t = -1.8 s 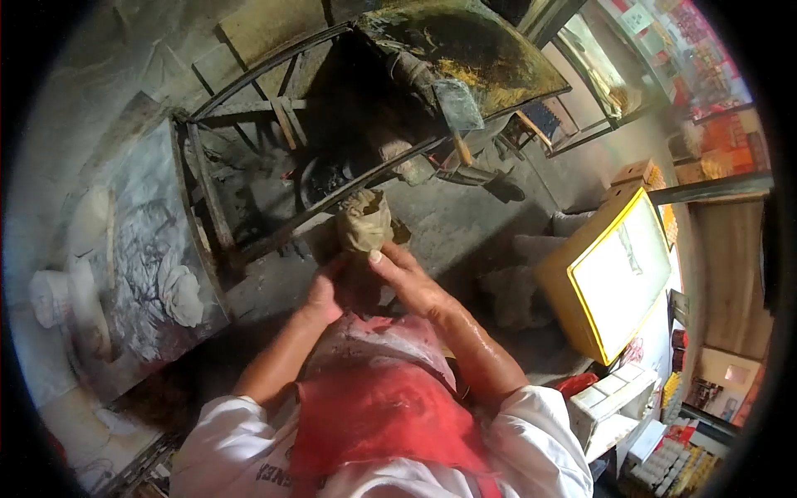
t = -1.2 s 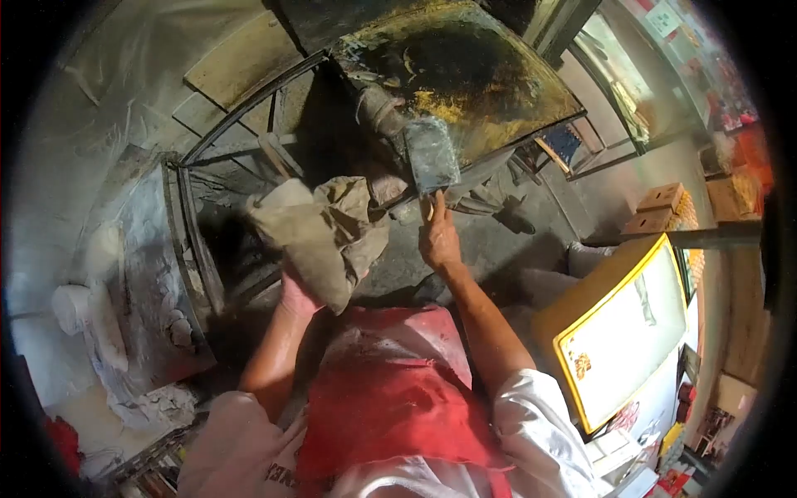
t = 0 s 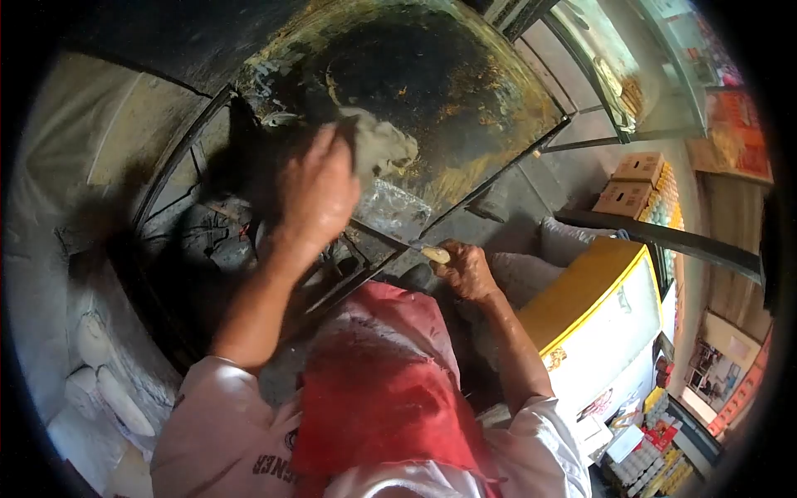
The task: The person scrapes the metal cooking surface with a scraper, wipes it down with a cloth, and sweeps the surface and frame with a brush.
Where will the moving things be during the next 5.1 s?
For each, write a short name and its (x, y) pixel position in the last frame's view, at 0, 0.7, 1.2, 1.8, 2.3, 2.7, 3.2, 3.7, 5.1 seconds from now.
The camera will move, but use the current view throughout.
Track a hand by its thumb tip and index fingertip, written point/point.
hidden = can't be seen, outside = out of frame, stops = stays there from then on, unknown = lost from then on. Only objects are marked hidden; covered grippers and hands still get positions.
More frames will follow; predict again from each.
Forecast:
grey-brown cloth rag: (371, 143) (446, 210) (443, 215) (400, 97) (389, 73) (410, 71) (438, 128) (459, 146) (400, 56)
wooden-handled cleaver scraper: (396, 217) (491, 241) (492, 165) (487, 94) (472, 70) (489, 75) (523, 132) (546, 150) (478, 57)
left hand: (361, 160)/(349, 138) (437, 272)/(437, 192) (409, 230)/(425, 200) (371, 111)/(381, 97) (358, 83)/(371, 69) (385, 78)/(397, 62) (410, 132)/(418, 123) (435, 144)/(447, 129) (377, 60)/(388, 52)
right hand: (442, 266)/(440, 257) (478, 248)/(473, 238) (483, 225)/(479, 179) (438, 105)/(436, 100) (426, 77)/(426, 80) (444, 88)/(440, 77) (478, 141)/(470, 120) (496, 155)/(488, 134) (431, 68)/(433, 71)

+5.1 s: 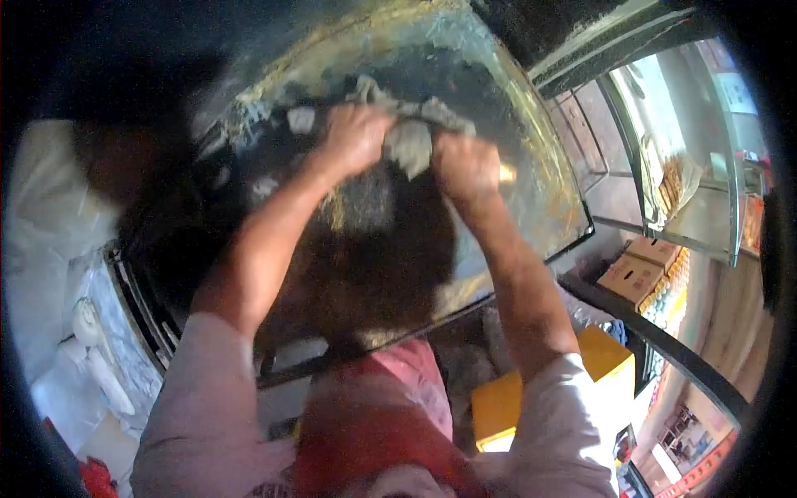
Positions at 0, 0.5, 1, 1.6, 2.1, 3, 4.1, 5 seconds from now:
grey-brown cloth rag: (408, 134) (388, 165) (368, 281) (323, 160) (297, 188) (339, 233) (350, 214) (346, 273)
wooden-handled cleaver scraper: (504, 173) (485, 210) (456, 326) (424, 170) (393, 192) (427, 275) (443, 257) (433, 319)
left hand: (379, 136)/(395, 125) (351, 166)/(362, 163) (340, 286)/(359, 265) (296, 166)/(305, 149) (272, 198)/(279, 183) (314, 242)/(323, 226) (318, 222)/(328, 203) (317, 273)/(334, 256)
right hand: (444, 159)/(446, 163) (424, 181)/(426, 188) (406, 302)/(405, 273) (365, 178)/(364, 172) (330, 196)/(328, 193) (374, 249)/(366, 226) (386, 231)/(388, 218) (386, 290)/(382, 265)

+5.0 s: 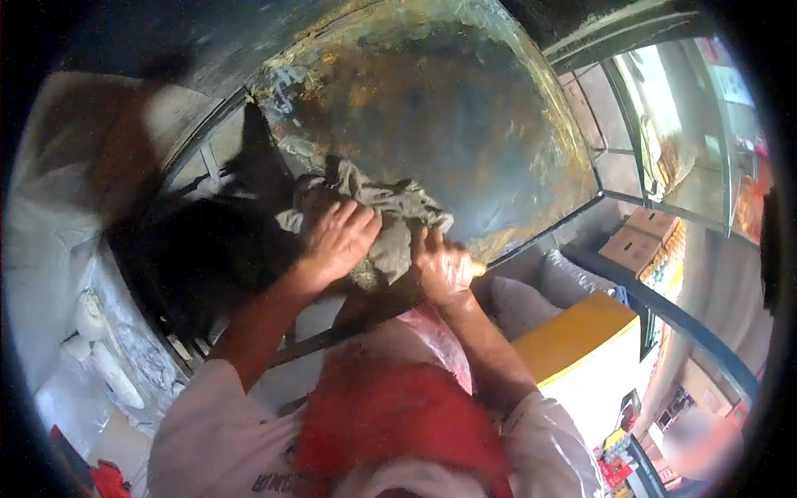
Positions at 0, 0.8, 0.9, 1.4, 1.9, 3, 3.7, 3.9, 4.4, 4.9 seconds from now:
grey-brown cloth rag: (390, 227) (427, 120) (423, 65) (450, 101) (454, 133) (515, 143) (463, 151) (411, 58) (412, 129) (432, 126)
wooden-handled cleaver scraper: (476, 268) (516, 151) (513, 88) (535, 134) (538, 164) (579, 189) (544, 195) (500, 88) (503, 167) (518, 166)
left hand: (361, 228)/(377, 211) (390, 120)/(405, 105) (392, 70)/(406, 56) (414, 95)/(425, 88) (422, 134)/(434, 119) (499, 135)/(509, 125) (436, 150)/(452, 139) (384, 62)/(393, 52) (383, 130)/(393, 118) (404, 122)/(409, 120)
right hand: (429, 242)/(426, 218) (463, 135)/(461, 120) (456, 82)/(458, 82) (482, 111)/(483, 109) (487, 140)/(487, 136) (542, 165)/(541, 150) (494, 169)/(494, 147) (443, 75)/(443, 77) (448, 146)/(444, 134) (467, 131)/(469, 131)

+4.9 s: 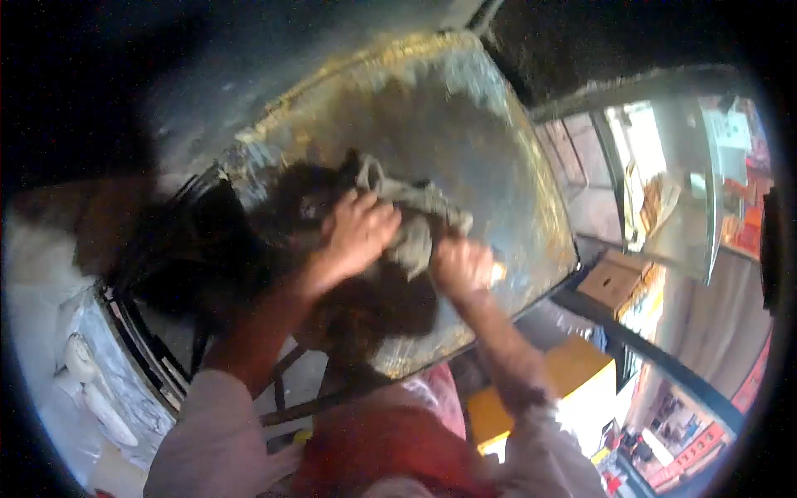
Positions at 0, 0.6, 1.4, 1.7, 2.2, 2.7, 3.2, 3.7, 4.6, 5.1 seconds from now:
grey-brown cloth rag: (411, 227) (410, 133) (467, 169) (439, 319) (507, 338) (358, 416) (386, 467) (286, 485) (276, 465) (231, 424)
wooden-handled cleaver scraper: (496, 270) (501, 178) (531, 227) (499, 364) (571, 368) (452, 400) (398, 475) (334, 492) (325, 458) (335, 415)
left hand: (382, 225)/(387, 221) (383, 143)/(399, 125) (434, 171)/(457, 156) (408, 324)/(430, 311) (453, 320)/(511, 321) (346, 438)/(346, 424) (395, 471)/(383, 461) (281, 478)/(305, 488) (277, 468)/(278, 459) (240, 433)/(227, 426)
right hand: (447, 230)/(449, 228) (444, 159)/(444, 156) (488, 196)/(490, 192) (460, 340)/(464, 323) (522, 364)/(536, 345) (462, 424)/(466, 417) (399, 490)/(400, 483) outside (342, 469)/(344, 472) (350, 434)/(353, 430)

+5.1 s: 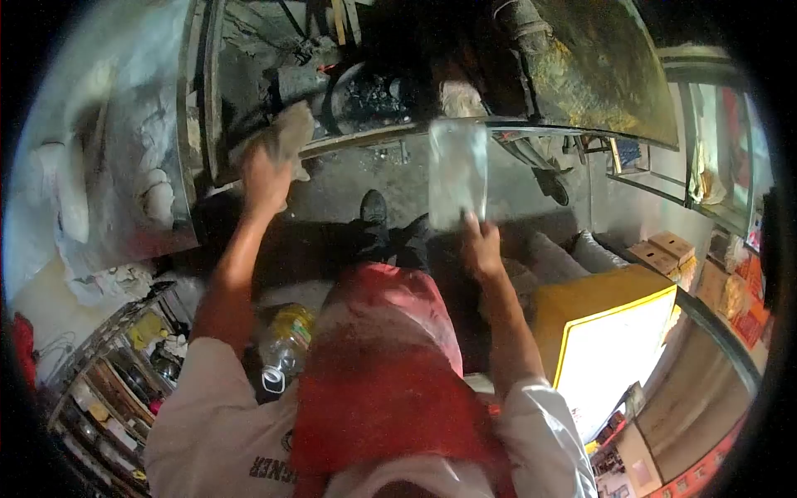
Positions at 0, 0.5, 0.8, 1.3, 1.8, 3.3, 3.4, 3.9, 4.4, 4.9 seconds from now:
grey-brown cloth rag: (289, 134) (305, 132) (306, 132) (305, 129) (305, 130) (456, 106) (487, 109) (482, 109) (332, 63) (224, 168)
wooden-handled cleaver scraper: (457, 178) (483, 170) (455, 108) (456, 170) (452, 261) (487, 245) (494, 253) (487, 261) (488, 254) (490, 262)
left hand: (294, 151)/(275, 142) (303, 129)/(285, 130) (305, 130)/(285, 129) (306, 123)/(291, 122) (304, 129)/(287, 138) (453, 103)/(437, 95) (502, 92)/(481, 91) (451, 112)/(472, 95) (313, 94)/(316, 71) (210, 184)/(214, 174)
right hand: (467, 214)/(462, 221) (483, 234)/(500, 207) (451, 183)/(468, 141) (448, 225)/(466, 191) (451, 300)/(457, 285) (493, 283)/(483, 293) (496, 292)/(485, 303) (486, 298)/(480, 309) (491, 289)/(486, 300) (501, 292)/(497, 302)

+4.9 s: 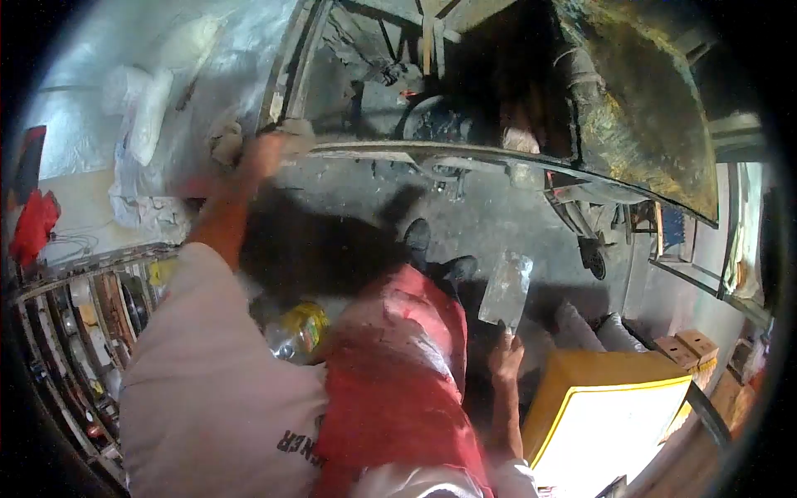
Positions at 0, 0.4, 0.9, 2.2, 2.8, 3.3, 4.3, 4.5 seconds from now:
grey-brown cloth rag: (294, 137) (354, 145) (231, 164) (316, 140) (303, 138) (306, 131) (284, 276) (274, 298)
wooden-handled cleaver scraper: (506, 294) (506, 273) (362, 145) (233, 79) stops
dark hand brush: hidden hidden hidden hidden hidden (477, 96) (340, 126) (465, 98)
left hand: (278, 145)/(284, 139) (343, 153)/(346, 137) (209, 161)/(227, 155) (311, 144)/(301, 132) (309, 140)/(299, 135) (311, 134)/(306, 125) (281, 275)/(284, 267) (266, 292)/(267, 289)
right hand: (510, 328)/(503, 339) (499, 317)/(495, 328) (347, 191)/(354, 198) (486, 108)/(496, 101) (502, 104)/(506, 99) (504, 80)/(499, 73) (360, 129)/(368, 118) (484, 92)/(490, 83)

